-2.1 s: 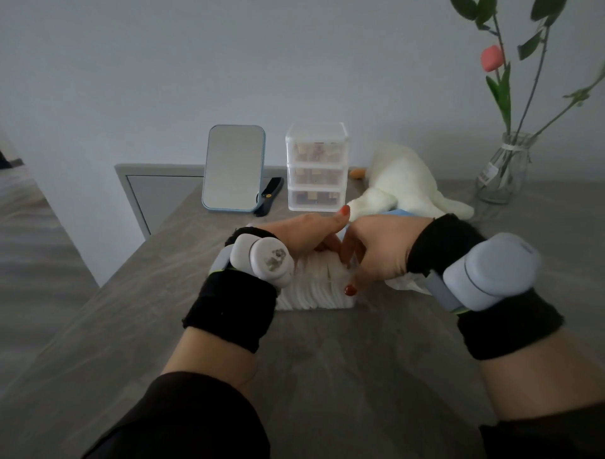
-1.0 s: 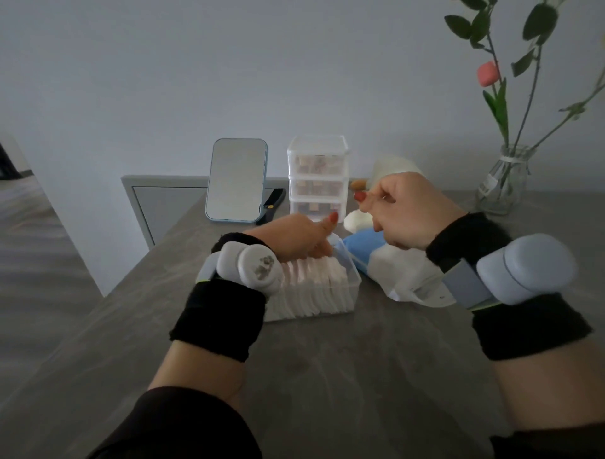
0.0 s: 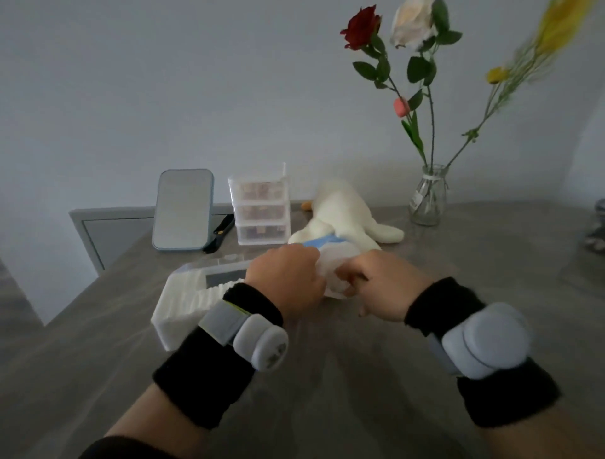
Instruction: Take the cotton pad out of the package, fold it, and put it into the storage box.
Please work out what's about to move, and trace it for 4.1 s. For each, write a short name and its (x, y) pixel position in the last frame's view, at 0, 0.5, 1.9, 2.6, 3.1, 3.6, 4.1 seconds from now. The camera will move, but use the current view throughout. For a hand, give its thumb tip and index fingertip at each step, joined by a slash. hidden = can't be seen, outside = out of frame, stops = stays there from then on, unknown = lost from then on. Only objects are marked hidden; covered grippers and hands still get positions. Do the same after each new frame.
blue and white cotton pad package: (333, 263) (317, 256) (317, 261) (320, 257) (322, 273) (322, 287) (322, 287)
white cotton pad: hidden hidden hidden (326, 251) (324, 261) (331, 237) (325, 243)
left hand: (321, 267)/(307, 270) (304, 271)/(282, 277) (300, 268)/(286, 275) (300, 258)/(299, 254) (293, 256)/(298, 253) (324, 251)/(319, 244) (304, 211)/(311, 240)
right hand: (350, 276)/(332, 277) (328, 266)/(324, 248) (328, 286)/(320, 276) (308, 275)/(314, 270) (332, 254)/(337, 256) (344, 225)/(344, 225) (326, 222)/(330, 248)

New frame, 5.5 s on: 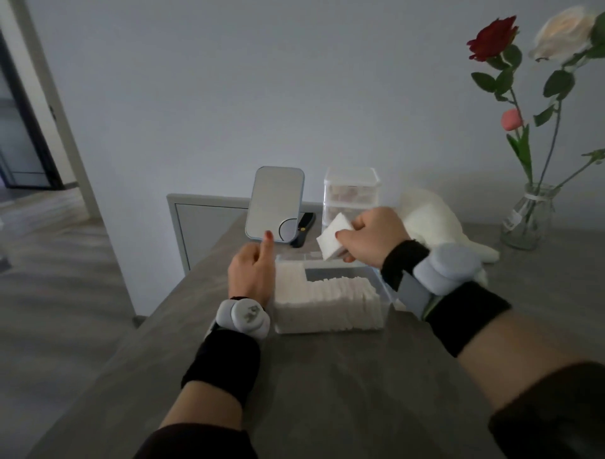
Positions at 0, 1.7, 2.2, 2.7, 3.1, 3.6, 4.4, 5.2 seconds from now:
blue and white cotton pad package: (401, 301) (401, 301) (401, 301) (401, 301) (401, 301) (425, 274) (419, 272) (429, 273)
left hand: (265, 231)/(267, 263) (285, 264)/(282, 280) (284, 265)/(282, 282) (280, 256)/(274, 275) (346, 247)/(344, 240) (429, 269)/(414, 269) (418, 265)/(410, 273) (418, 270)/(415, 277)
right hand: (343, 236)/(346, 243) (304, 269)/(308, 269) (309, 272)/(318, 270) (346, 234)/(343, 245) (456, 261)/(458, 292) (465, 289)/(453, 274) (444, 287)/(447, 259) (446, 297)/(445, 289)

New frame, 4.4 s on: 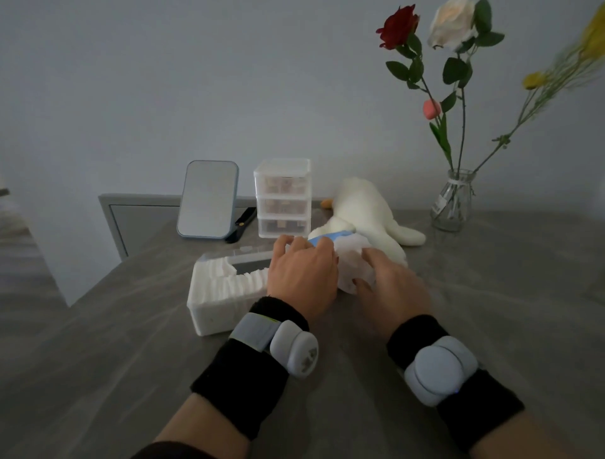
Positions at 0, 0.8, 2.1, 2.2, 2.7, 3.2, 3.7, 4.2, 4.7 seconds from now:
blue and white cotton pad package: (348, 259) (350, 260) (351, 279) (351, 277) (361, 293) stops
white cotton pad: hidden hidden (364, 257) (372, 250) (376, 236) (369, 244) (361, 242) (370, 239) (363, 245)
left hand: (332, 251)/(326, 260) (331, 256)/(329, 264) (331, 254)/(325, 263) (333, 259)/(328, 263) (349, 216)/(361, 243) (358, 250)/(358, 242) (348, 231)/(348, 236) (365, 235)/(364, 235) (370, 258)/(378, 257)
right hand: (358, 271)/(362, 244) (363, 281)/(361, 273) (372, 249)/(375, 249) (377, 241)/(379, 242) (383, 242)/(380, 231) (373, 236)/(368, 236) (365, 241)/(365, 233) (368, 241)/(365, 236) (367, 244)/(355, 222)

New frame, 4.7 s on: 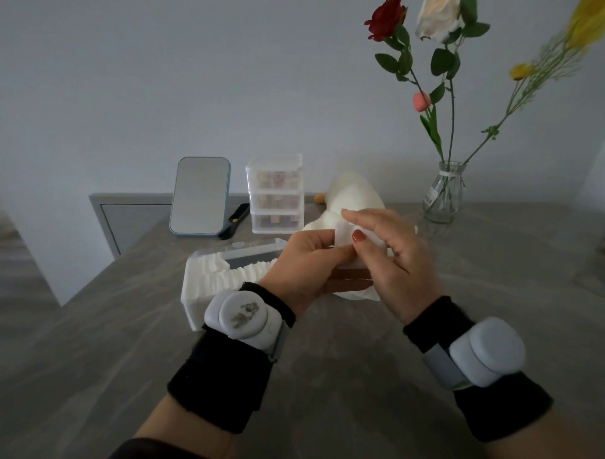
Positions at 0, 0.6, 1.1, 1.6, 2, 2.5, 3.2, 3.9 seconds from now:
white cotton pad: (354, 237) (355, 240) (347, 244) (350, 248) (353, 252) (347, 241) (348, 212) (241, 237)
left hand: (360, 249)/(369, 248) (361, 253)/(365, 240) (328, 213)/(347, 247) (338, 208)/(355, 246) (333, 208)/(356, 239) (326, 200)/(352, 236) (212, 173)/(219, 204) (192, 251)/(186, 270)
right hand: (357, 235)/(344, 214) (365, 223)/(363, 237) (362, 222)/(351, 239) (354, 218)/(349, 238) (375, 214)/(357, 228) (357, 221)/(346, 240) (351, 211)/(349, 221) (241, 234)/(257, 247)

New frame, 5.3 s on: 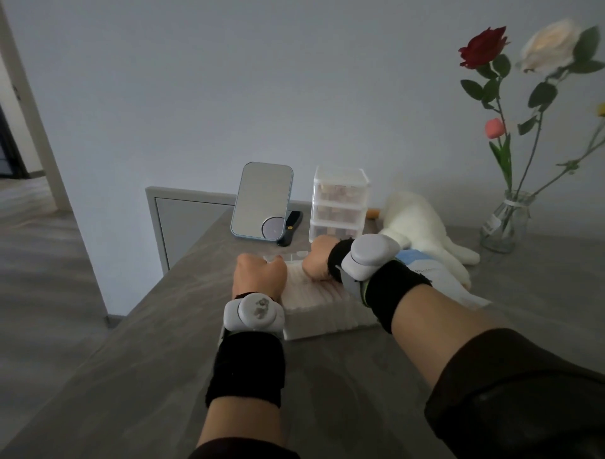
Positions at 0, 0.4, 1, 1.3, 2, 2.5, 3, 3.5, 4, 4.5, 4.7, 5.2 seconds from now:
blue and white cotton pad package: (437, 276) (437, 276) (437, 276) (437, 276) (437, 276) (450, 284) (439, 280) (435, 279) (433, 276) (434, 279) (431, 277) (446, 296)
white cotton pad: hidden hidden hidden hidden hidden hidden hidden hidden hidden (451, 287) (454, 286) (475, 266)
left hand: (275, 258)/(267, 275) (275, 259)/(268, 275) (304, 259)/(272, 266) (298, 248)/(265, 261) (409, 265)/(397, 255) (419, 284)/(409, 286) (419, 288)/(407, 288) (421, 287)/(409, 288) (421, 286)/(410, 286) (415, 277)/(407, 275) (414, 277)/(408, 272) (435, 254)/(431, 253)

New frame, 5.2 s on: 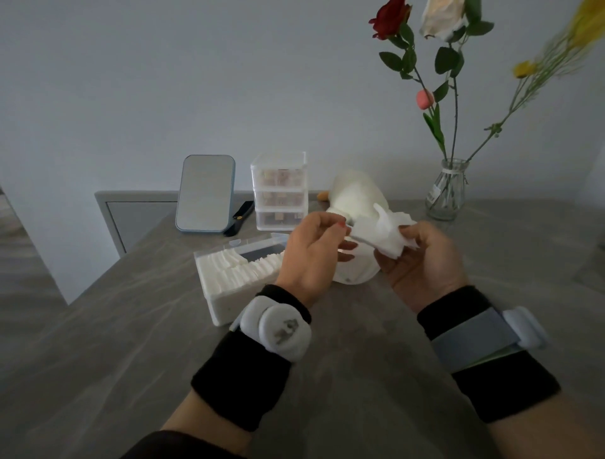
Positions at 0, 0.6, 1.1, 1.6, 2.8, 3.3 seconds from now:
white cotton pad: (382, 232) (357, 227) (363, 232) (364, 241) (352, 248) (355, 237)
left hand: (341, 224)/(343, 224) (338, 230)/(355, 230) (344, 216)/(362, 232) (348, 230)/(362, 237) (331, 214)/(336, 240) (282, 189)/(289, 206)
right hand: (398, 232)/(390, 221) (371, 229)/(380, 230) (355, 234)/(381, 228) (384, 219)/(370, 237) (355, 227)/(350, 249) (364, 230)/(360, 240)

